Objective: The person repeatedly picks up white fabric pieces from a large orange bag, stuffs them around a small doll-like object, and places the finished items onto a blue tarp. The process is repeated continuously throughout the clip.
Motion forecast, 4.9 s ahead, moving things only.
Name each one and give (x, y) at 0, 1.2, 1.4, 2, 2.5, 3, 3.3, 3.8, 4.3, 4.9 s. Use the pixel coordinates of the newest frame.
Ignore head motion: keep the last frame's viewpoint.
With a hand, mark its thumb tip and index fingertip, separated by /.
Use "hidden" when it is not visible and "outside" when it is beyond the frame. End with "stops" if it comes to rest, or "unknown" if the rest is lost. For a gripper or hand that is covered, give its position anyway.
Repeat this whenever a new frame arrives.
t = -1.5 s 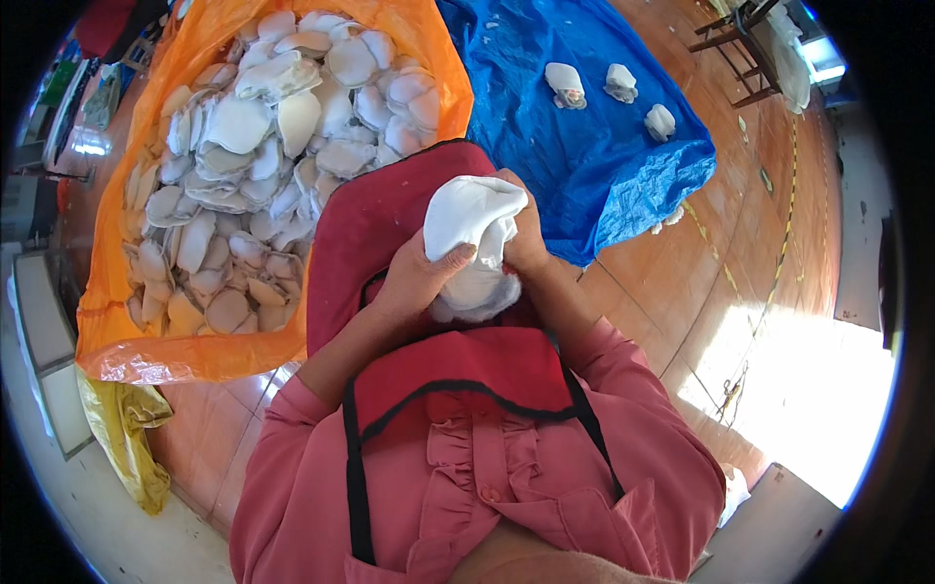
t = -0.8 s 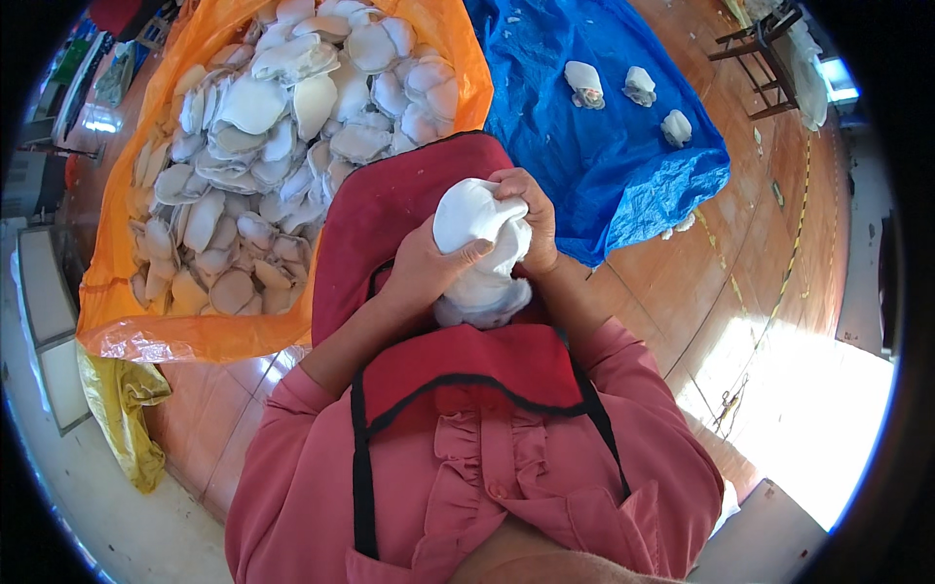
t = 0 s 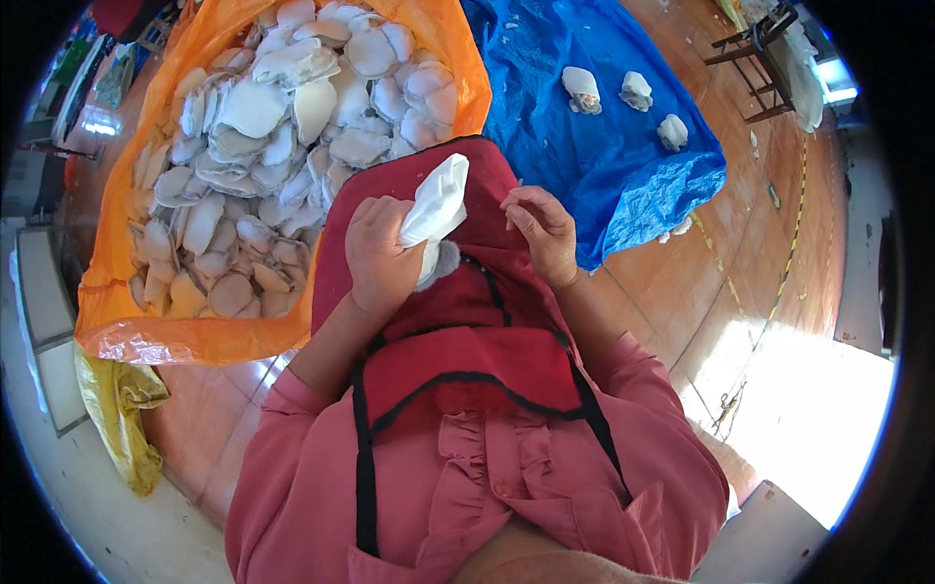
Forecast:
white plush doll with gray-haired face: (435, 219) (442, 224) (448, 215) (450, 232) (465, 207) (472, 218) (479, 226) (462, 239) (434, 226) (450, 250)
left hand: (427, 224)/(419, 212) (444, 257)/(452, 253) (435, 239)/(440, 233) (421, 246)/(435, 236) (434, 239)/(422, 208) (453, 241)/(444, 206) (455, 246)/(460, 225) (450, 233)/(435, 187) (428, 211)/(397, 175) (446, 228)/(415, 192)
right hand: (510, 214)/(508, 193) (474, 243)/(461, 237) (478, 244)/(475, 243) (532, 202)/(499, 213) (486, 224)/(490, 189) (515, 187)/(493, 178) (479, 221)/(473, 180) (459, 215)/(454, 179) (469, 219)/(465, 204) (467, 250)/(451, 233)

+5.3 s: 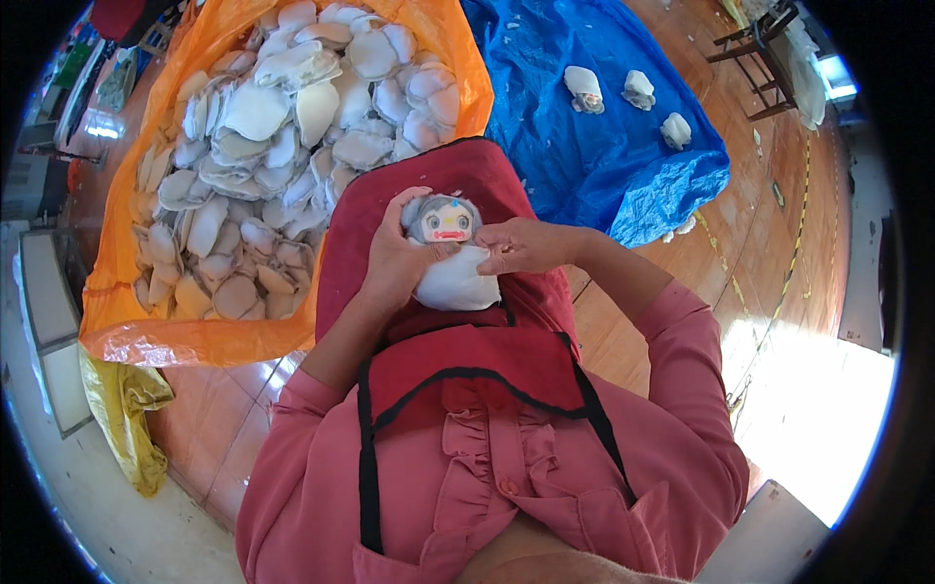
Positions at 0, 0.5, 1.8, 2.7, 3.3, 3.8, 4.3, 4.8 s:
white plush doll with gray-haired face: (451, 253) (452, 238) (443, 211) (447, 210) (470, 189) (549, 215) (627, 122) (627, 122)
left hand: (452, 247)/(425, 190) (451, 261)/(443, 213) (419, 197)/(408, 175) (459, 231)/(443, 197) (484, 189)/(474, 180) (404, 188)/(396, 170) (289, 254)/(282, 245) (295, 276)/(294, 282)
right hand: (481, 274)/(481, 268) (471, 240)/(463, 211) (467, 239)/(468, 205) (469, 211)/(469, 180) (511, 196)/(505, 169) (571, 207)/(569, 202) (561, 183)/(560, 176) (545, 222)/(539, 212)

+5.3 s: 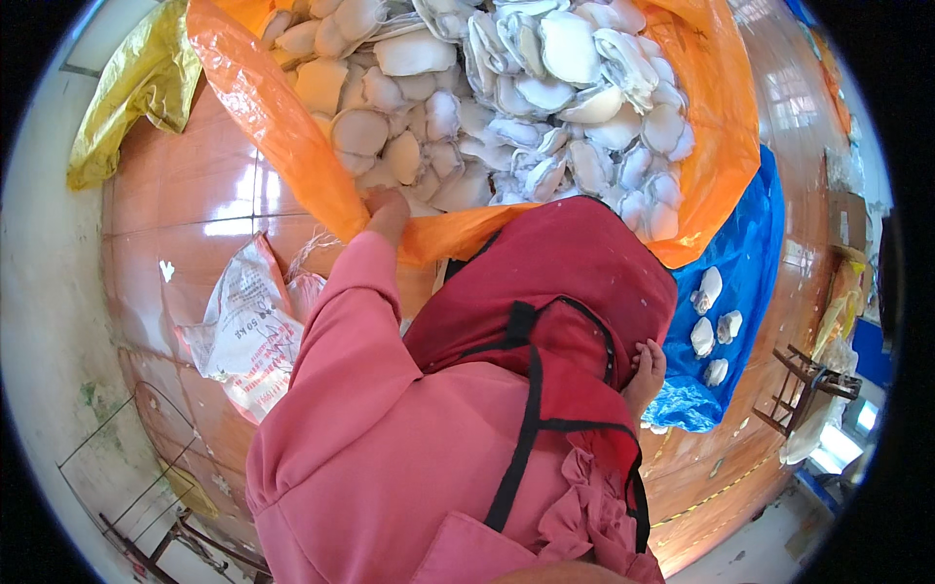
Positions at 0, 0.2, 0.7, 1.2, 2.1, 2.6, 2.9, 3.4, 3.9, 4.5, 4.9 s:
white inside-out fabric doll shell: hidden hidden (406, 151) (613, 207) (626, 252) (624, 272) (620, 281) (622, 236) (618, 269) (634, 295) (627, 295)
left hand: (394, 207)/(387, 202) (379, 213)/(375, 208) (393, 143)/(389, 137) (552, 179)/(561, 178) (614, 244)/(608, 209) (619, 284)/(622, 252) (623, 298)/(624, 272) (600, 226)/(609, 228) (612, 285)/(612, 254) (610, 316)/(623, 305) (591, 323)/(599, 330)
right hand: (645, 349)/(648, 339) (646, 351)/(649, 340) (646, 343)/(648, 334) (636, 292)/(659, 252) (652, 287)/(671, 257) (645, 283)/(663, 263) (650, 281)/(661, 268) (641, 296)/(643, 280) (661, 280)/(659, 276) (651, 299)/(640, 279) (653, 313)/(656, 280)

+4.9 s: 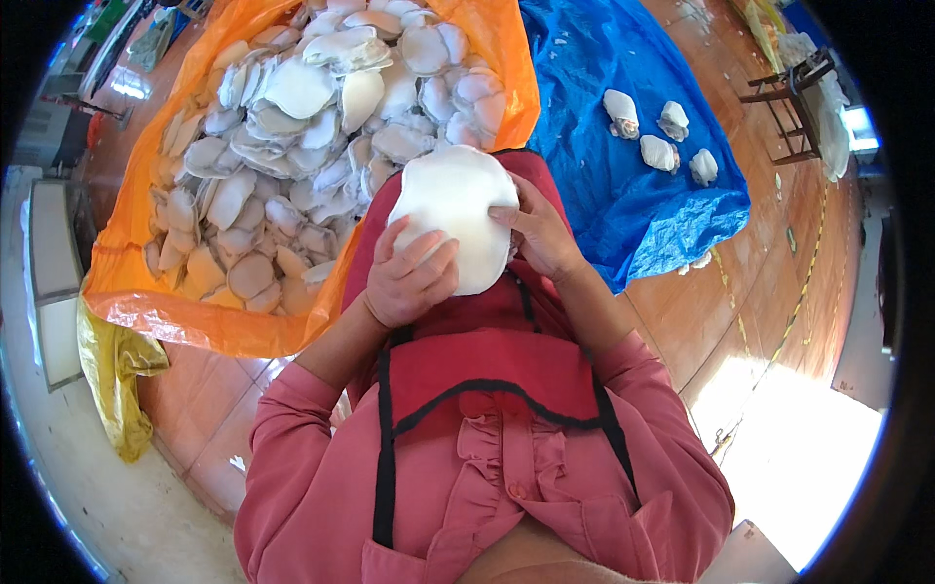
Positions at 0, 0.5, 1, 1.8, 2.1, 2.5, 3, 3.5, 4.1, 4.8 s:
white inside-out fabric doll shell: (454, 219) (490, 228) (489, 224) (466, 239) (462, 241) (461, 241) (453, 245) (423, 236) (413, 234) (418, 280)
left hand: (442, 271)/(448, 271) (441, 225)/(451, 202) (450, 233)/(450, 225) (446, 225)/(448, 232) (445, 220)/(445, 232) (438, 223)/(436, 233) (433, 237)/(438, 226) (408, 250)/(401, 240) (422, 242)/(415, 203) (413, 281)/(418, 248)
right hand: (495, 208)/(487, 175) (516, 209)/(487, 187) (498, 211)/(497, 169) (475, 226)/(471, 196) (466, 232)/(464, 222) (469, 216)/(470, 216) (453, 220)/(454, 218) (429, 224)/(432, 221) (423, 242)/(420, 211) (479, 234)/(461, 225)

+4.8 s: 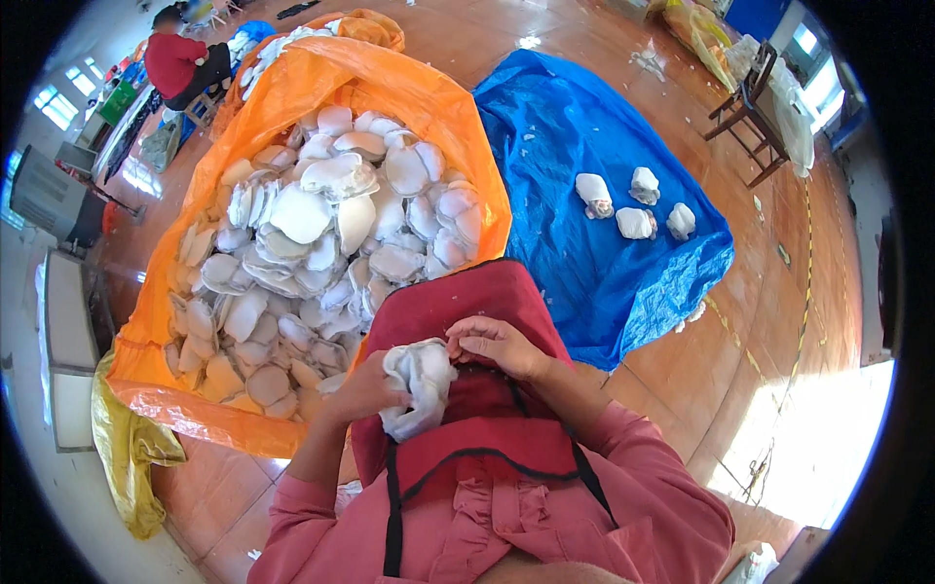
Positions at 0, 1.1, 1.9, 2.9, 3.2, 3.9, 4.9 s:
white inside-out fabric doll shell: (416, 387) (442, 433) (441, 422) (436, 436) (439, 437) (438, 421) (426, 418)
left hand: (412, 388)/(414, 359) (435, 432)/(441, 423) (433, 412)/(436, 401) (437, 430)/(447, 416) (438, 438)/(445, 418) (432, 422)/(438, 394) (424, 397)/(428, 389)
right hand: (464, 342)/(448, 336) (449, 389)/(457, 397) (481, 409)/(448, 405) (464, 421)/(445, 409) (468, 411)/(447, 409) (451, 403)/(447, 388) (442, 398)/(439, 384)

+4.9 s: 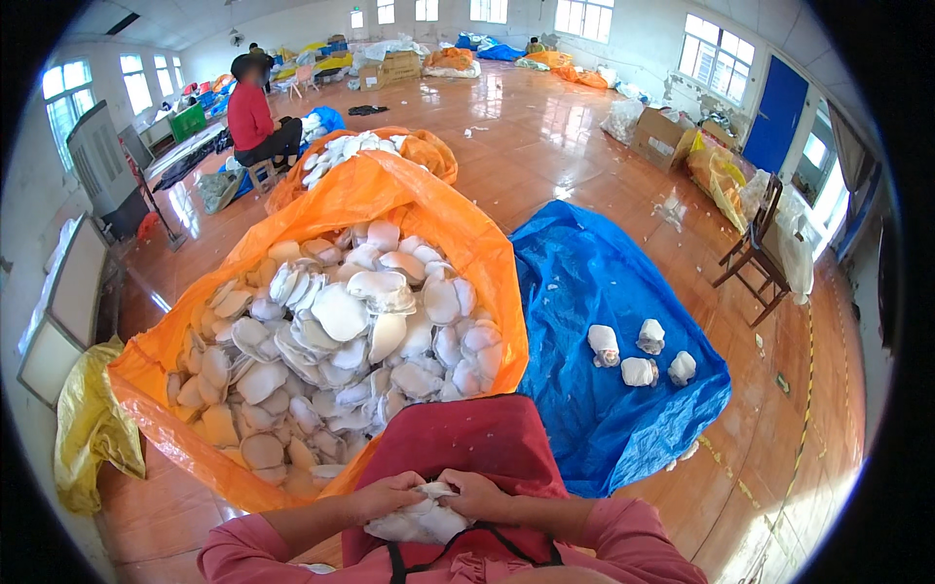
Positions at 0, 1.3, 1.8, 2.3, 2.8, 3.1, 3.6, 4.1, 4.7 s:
white inside-out fabric doll shell: (421, 515) (434, 519) (436, 517) (431, 523) (434, 530) (435, 531) (438, 516) (444, 510) (447, 503)
left hand: (424, 497)/(428, 492) (431, 501)/(427, 486) (424, 506)/(428, 491) (414, 539)/(434, 507) (421, 543)/(433, 515) (418, 546)/(432, 522) (426, 536)/(429, 498) (428, 532)/(426, 491) (436, 524)/(429, 485)
right hand: (439, 501)/(438, 489) (444, 499)/(444, 488) (462, 523)/(443, 498) (457, 526)/(446, 508) (460, 529)/(440, 513) (465, 524)/(441, 516) (463, 525)/(437, 497) (468, 517)/(442, 485) (477, 510)/(446, 481)

